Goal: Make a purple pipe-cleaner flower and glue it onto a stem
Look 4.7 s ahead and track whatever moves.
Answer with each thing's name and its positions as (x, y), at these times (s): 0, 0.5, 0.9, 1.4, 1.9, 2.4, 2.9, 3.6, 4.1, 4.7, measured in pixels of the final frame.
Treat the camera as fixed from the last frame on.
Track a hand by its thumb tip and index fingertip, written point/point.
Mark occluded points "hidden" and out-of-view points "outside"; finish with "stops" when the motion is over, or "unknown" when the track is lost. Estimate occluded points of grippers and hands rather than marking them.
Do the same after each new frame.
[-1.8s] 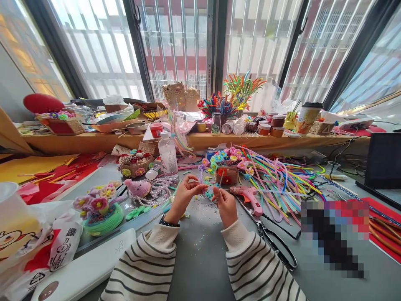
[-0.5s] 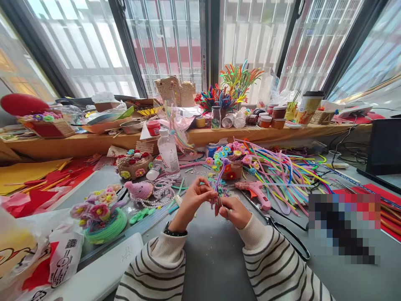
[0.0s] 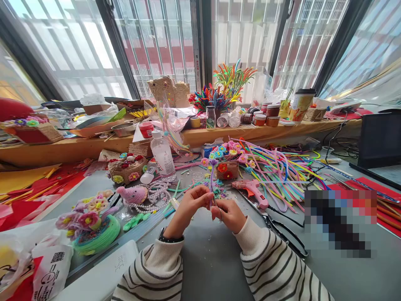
purple pipe-cleaner flower: (212, 178) (205, 175) (208, 176) (214, 176) (221, 174) (213, 173) (215, 174) (212, 175) (208, 175) (214, 175)
right hand: (211, 208)/(215, 220) (206, 209)/(221, 217) (208, 205)/(219, 217) (210, 203)/(219, 216) (220, 203)/(215, 214) (210, 212)/(213, 218) (207, 209)/(218, 217) (208, 208)/(220, 217) (207, 205)/(220, 215) (212, 206)/(212, 217)

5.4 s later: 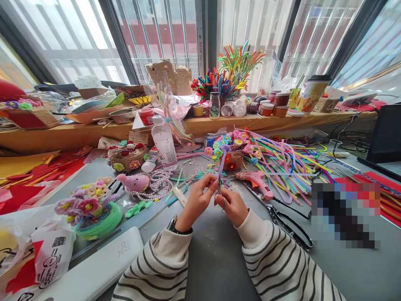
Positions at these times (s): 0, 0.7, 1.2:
right hand: (216, 195)/(217, 207) (213, 195)/(225, 205) (215, 198)/(222, 207)

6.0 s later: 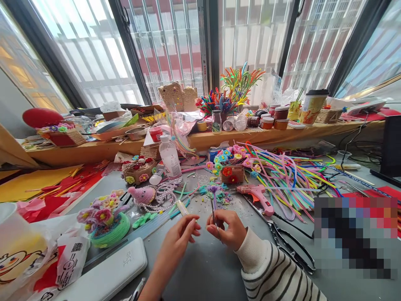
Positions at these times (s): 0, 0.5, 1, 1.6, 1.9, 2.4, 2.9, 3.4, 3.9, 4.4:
purple pipe-cleaner flower: (215, 201) (208, 191) (208, 191) (206, 198) (204, 195) (201, 194) (205, 195) stops
small thin metal scissors: (214, 215) (215, 203) (221, 200) (212, 219) (211, 216) (213, 214) (210, 216) (214, 214) stops
left hand: (201, 225)/(205, 226) (208, 189)/(211, 190) (207, 186)/(208, 185) (206, 187)/(208, 187) (204, 185)/(204, 185) (198, 184)/(198, 183) (205, 186)/(205, 186) (201, 184)/(201, 184) (205, 187)/(205, 188) (202, 185)/(203, 188)
right hand: (206, 227)/(211, 231) (211, 215)/(214, 221) (214, 208)/(214, 217) (204, 231)/(211, 230) (203, 226)/(216, 231) (205, 220)/(217, 229) (202, 229)/(214, 230) (206, 221)/(218, 228) (203, 228)/(213, 228) (206, 223)/(218, 228)

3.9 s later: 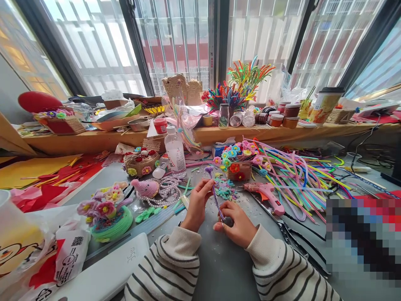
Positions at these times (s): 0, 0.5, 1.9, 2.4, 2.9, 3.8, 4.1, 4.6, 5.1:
right hand: (211, 226)/(220, 227) (213, 221)/(226, 227) (214, 220)/(225, 226) (214, 226)/(223, 230) (214, 221)/(228, 229) (219, 229)/(217, 230) (224, 230)/(214, 236) (218, 225)/(219, 231) (221, 224)/(218, 233)

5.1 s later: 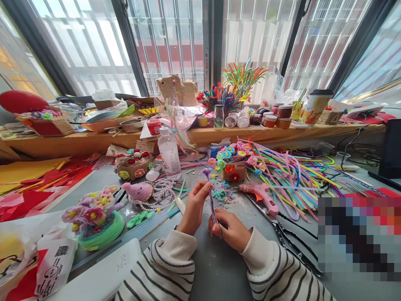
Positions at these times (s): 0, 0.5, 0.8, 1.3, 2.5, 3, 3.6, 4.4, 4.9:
purple pipe-cleaner flower: (211, 196) (211, 195) (210, 194) (210, 194) (211, 199) (210, 195) (209, 196) (210, 194) (220, 185)
small thin metal scissors: (216, 220) (216, 220) (216, 218) (218, 219) (215, 222) (216, 218) (215, 216) (216, 216) (222, 209)
left hand: (210, 185)/(211, 188) (210, 185)/(211, 188) (207, 183)/(208, 186) (207, 184)/(208, 186) (211, 186)/(212, 192) (208, 184)/(208, 189) (207, 184)/(208, 189) (207, 184)/(208, 187) (220, 193)/(217, 201)
right hand: (215, 226)/(213, 235) (211, 227)/(216, 234) (208, 226)/(222, 233) (213, 228)/(215, 236) (214, 231)/(211, 238) (208, 226)/(222, 232) (216, 226)/(213, 235) (208, 222)/(221, 231) (215, 214)/(225, 224)

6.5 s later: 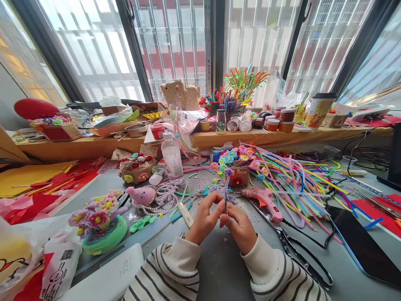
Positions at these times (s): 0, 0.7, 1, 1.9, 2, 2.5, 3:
right hand: (222, 215)/(221, 228) (220, 217)/(220, 230) (223, 217)/(219, 226) (222, 217)/(219, 229) (223, 217)/(219, 229) (224, 219)/(212, 216) (222, 220)/(220, 228)

